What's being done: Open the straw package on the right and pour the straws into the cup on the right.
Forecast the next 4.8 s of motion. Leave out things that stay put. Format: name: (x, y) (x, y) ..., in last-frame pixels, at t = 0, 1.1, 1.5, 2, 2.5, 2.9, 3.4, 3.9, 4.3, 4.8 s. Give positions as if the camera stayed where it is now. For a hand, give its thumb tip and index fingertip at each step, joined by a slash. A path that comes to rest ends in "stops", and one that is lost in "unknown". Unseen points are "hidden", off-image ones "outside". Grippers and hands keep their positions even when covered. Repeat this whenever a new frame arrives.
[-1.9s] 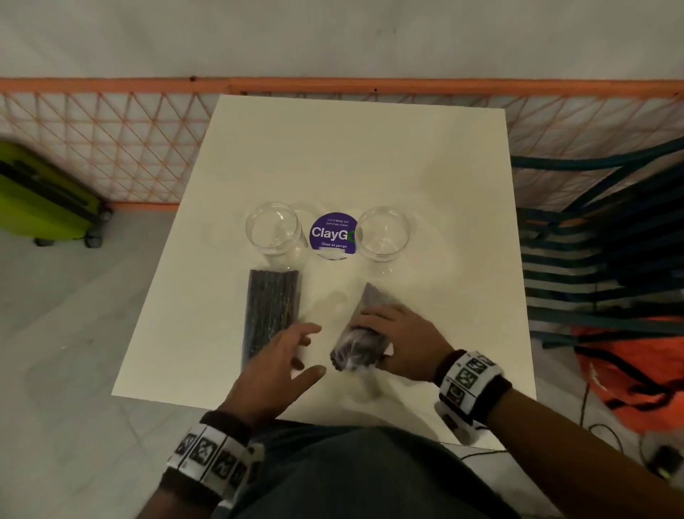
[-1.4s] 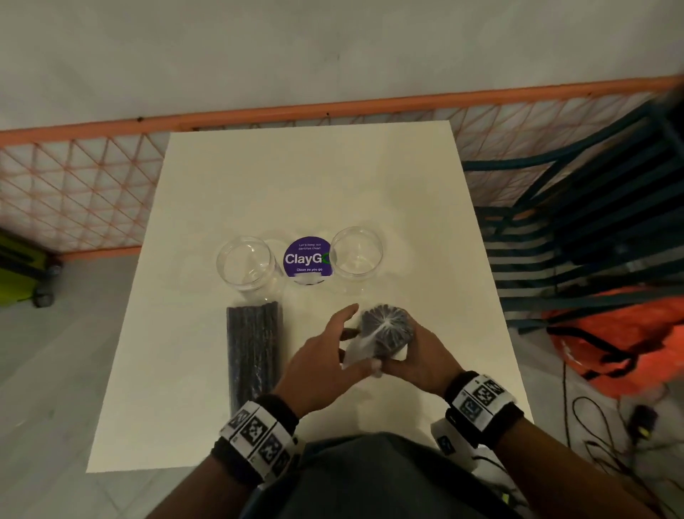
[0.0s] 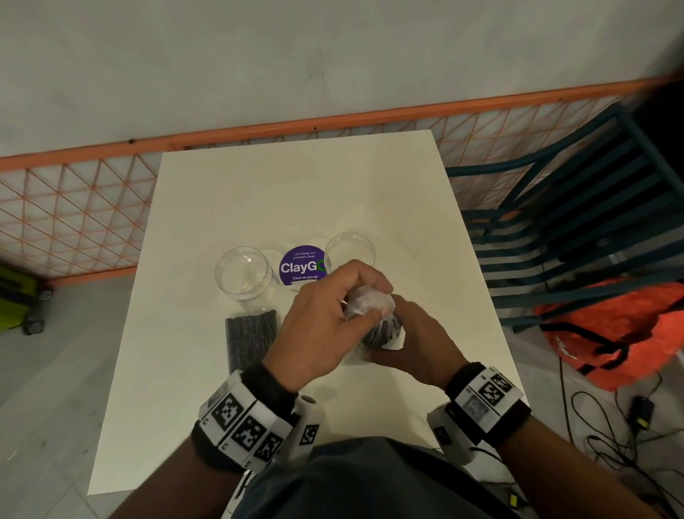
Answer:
bundle of thin black straws: (378, 327) (364, 332) (365, 334) (369, 335) (375, 336) (375, 326) (367, 339) (364, 334) (374, 331) (365, 332)
clear plastic wrapper: (373, 316) (382, 339) (367, 322) (371, 324) (398, 330) (362, 310) (367, 329) (364, 329) (374, 339) (365, 341)
left hand: (381, 309)/(387, 292) (357, 343)/(359, 321) (353, 345)/(351, 329) (363, 349)/(354, 324) (372, 320)/(380, 310) (375, 348)/(347, 284) (374, 353)/(358, 330) (376, 352)/(362, 323) (375, 348)/(366, 324) (393, 353)/(375, 315)
right hand: (362, 355)/(369, 301) (359, 345)/(375, 323) (362, 355)/(367, 328) (361, 362)/(372, 313) (354, 359)/(367, 326) (364, 353)/(371, 310) (364, 369)/(369, 312) (361, 362)/(372, 304) (367, 358)/(378, 310) (360, 356)/(367, 350)

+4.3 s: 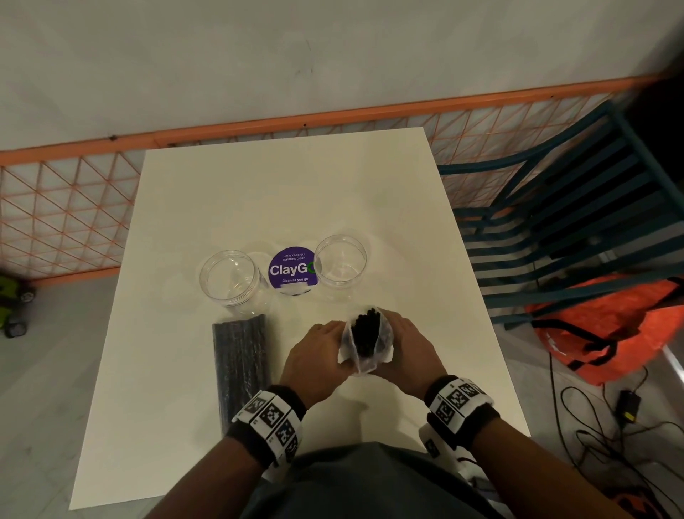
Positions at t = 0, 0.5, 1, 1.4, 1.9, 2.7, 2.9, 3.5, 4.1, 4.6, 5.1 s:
bundle of thin black straws: (366, 337) (355, 338) (331, 347) (338, 356) (322, 288) (359, 212) (351, 230) (350, 246) (343, 249) stops
clear plastic wrapper: (366, 345) (356, 348) (331, 349) (337, 368) (312, 294) (366, 184) (356, 196) (377, 187) (512, 86) (414, 291) (361, 343)
left hand: (367, 355)/(357, 330) (384, 361)/(366, 321) (328, 305)/(312, 286) (344, 336)/(352, 313) (379, 323)/(377, 348) (336, 251)/(333, 235) (335, 254)/(329, 246) (349, 260)/(337, 217) (306, 247)/(297, 203) (370, 324)/(374, 295) (309, 356)/(305, 355)
right hand: (359, 365)/(369, 315) (351, 363)/(359, 355) (353, 345)/(349, 289) (324, 358)/(294, 347) (323, 303)/(322, 265) (335, 208)/(345, 194) (326, 229)/(334, 209) (361, 210)/(367, 199) (559, 81)/(513, 60) (410, 267)/(408, 290) (384, 316)/(409, 318)

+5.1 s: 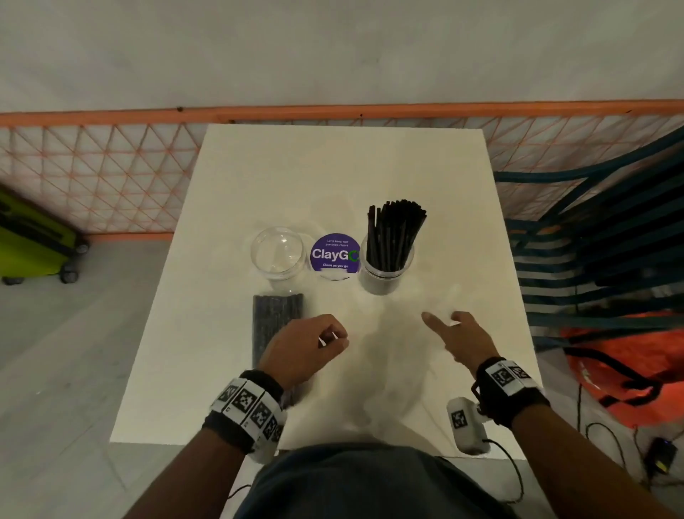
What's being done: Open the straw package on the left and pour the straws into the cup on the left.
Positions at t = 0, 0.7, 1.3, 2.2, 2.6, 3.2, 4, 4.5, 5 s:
bundle of thick black straws: (275, 337) (273, 351) (265, 351) (281, 325) (223, 327) (205, 299) (195, 308) (247, 328) (275, 325)
clear plastic wrapper: (275, 337) (273, 351) (263, 353) (276, 326) (218, 312) (198, 286) (196, 290) (253, 299) (254, 327)
left hand: (346, 339)/(342, 338) (286, 377)/(247, 357) (245, 311)/(248, 366) (262, 342)/(260, 339) (230, 298)/(227, 294) (224, 280)/(212, 275) (219, 268)/(221, 267) (250, 327)/(236, 240) (268, 341)/(263, 324)
right hand: (423, 312)/(446, 319) (324, 366)/(330, 361) (272, 369)/(279, 317) (279, 351)/(304, 314) (300, 325)/(310, 289) (288, 307)/(294, 266) (277, 334)/(297, 269) (249, 340)/(281, 307) (280, 347)/(293, 305)

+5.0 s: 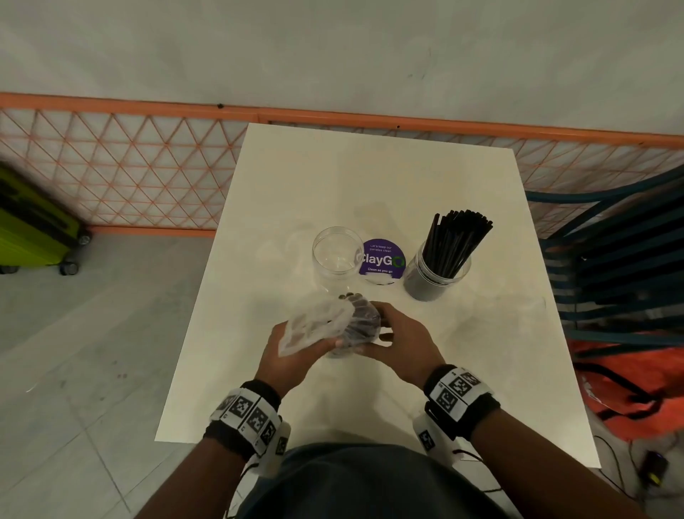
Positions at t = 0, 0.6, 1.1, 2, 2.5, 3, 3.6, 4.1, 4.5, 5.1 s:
bundle of thick black straws: (355, 323) (356, 321) (353, 321) (355, 325) (354, 325) (352, 328) (329, 326) (323, 322) (315, 309) (357, 189)
clear plastic wrapper: (333, 324) (355, 303) (354, 317) (357, 327) (353, 331) (348, 341) (328, 329) (320, 331) (309, 318) (360, 169)
left hand: (344, 339)/(331, 323) (360, 341)/(345, 300) (341, 336)/(338, 311) (352, 344)/(345, 305) (348, 350)/(340, 310) (345, 353)/(338, 320) (324, 293)/(331, 282) (320, 274)/(347, 283) (272, 248)/(332, 270) (310, 186)/(333, 200)
right hand: (354, 346)/(363, 305) (349, 346)/(361, 316) (350, 343)/(365, 293) (348, 346)/(363, 298) (340, 356)/(355, 306) (342, 358)/(353, 322) (348, 317)/(351, 270) (333, 311)/(294, 305) (310, 291)/(284, 285) (317, 206)/(339, 184)

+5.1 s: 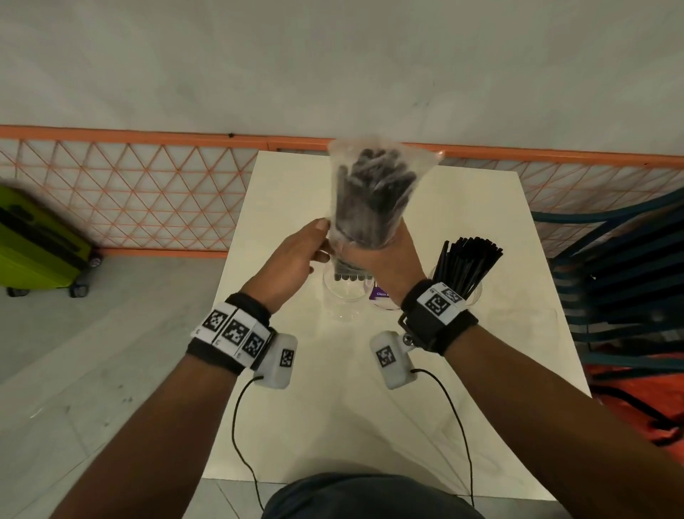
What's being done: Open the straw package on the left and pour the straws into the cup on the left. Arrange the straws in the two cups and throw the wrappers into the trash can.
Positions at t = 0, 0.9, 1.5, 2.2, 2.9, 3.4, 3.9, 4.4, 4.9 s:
bundle of thick black straws: (367, 217) (362, 265) (363, 271) (361, 268) (361, 268) (361, 268) (367, 258) (366, 258) (352, 264)
clear plastic wrapper: (371, 201) (361, 233) (393, 209) (500, 290) (461, 388) stops
left hand: (323, 220)/(346, 233) (344, 256)/(345, 244) (360, 257)/(356, 198) (471, 371)/(444, 265) (468, 424)/(443, 359) (389, 293)/(321, 252) (390, 269)/(368, 235) (377, 276)/(363, 240) (372, 271)/(357, 242)
right hand: (330, 239)/(351, 216) (346, 254)/(356, 235) (390, 214)/(394, 201) (507, 296)/(501, 303) (483, 390)/(479, 373) (421, 293)/(421, 254) (374, 260)/(379, 230) (365, 264)/(383, 220) (335, 258)/(350, 222)

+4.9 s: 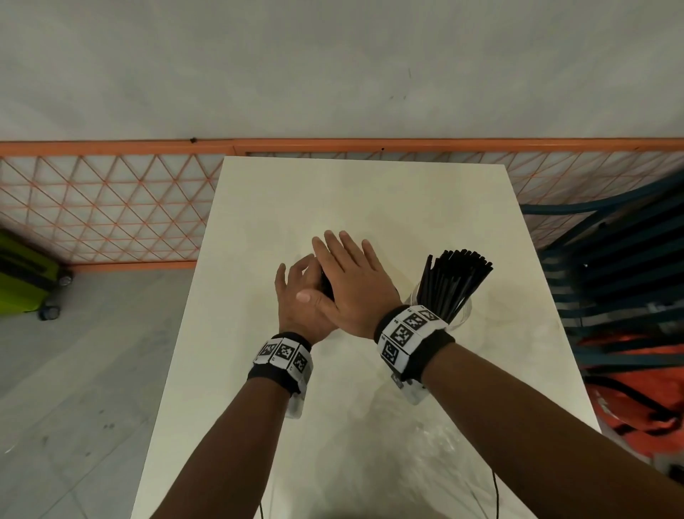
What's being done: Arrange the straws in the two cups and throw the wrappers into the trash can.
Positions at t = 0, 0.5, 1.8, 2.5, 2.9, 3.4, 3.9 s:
bundle of thin black straws: (449, 286) (449, 286) (470, 284) (471, 284) (467, 287) (459, 296) (459, 296)
clear plastic wrapper: (517, 364) (517, 364) (517, 364) (517, 364) (517, 364) (517, 364) (512, 427)
clear plastic wrapper: (411, 444) (411, 444) (411, 444) (411, 444) (411, 444) (411, 444) (492, 450)
left hand: (348, 296)/(331, 260) (385, 351)/(358, 326) (480, 295)/(461, 266) (493, 308)/(457, 256) (500, 316)/(458, 260) (474, 370)/(444, 345) (484, 382)/(469, 359)
right hand: (302, 290)/(320, 243) (496, 270)/(493, 263) (465, 277)/(489, 235) (467, 277)/(483, 237) (510, 266)/(515, 236) (550, 361)/(560, 368) (512, 416)/(491, 399)

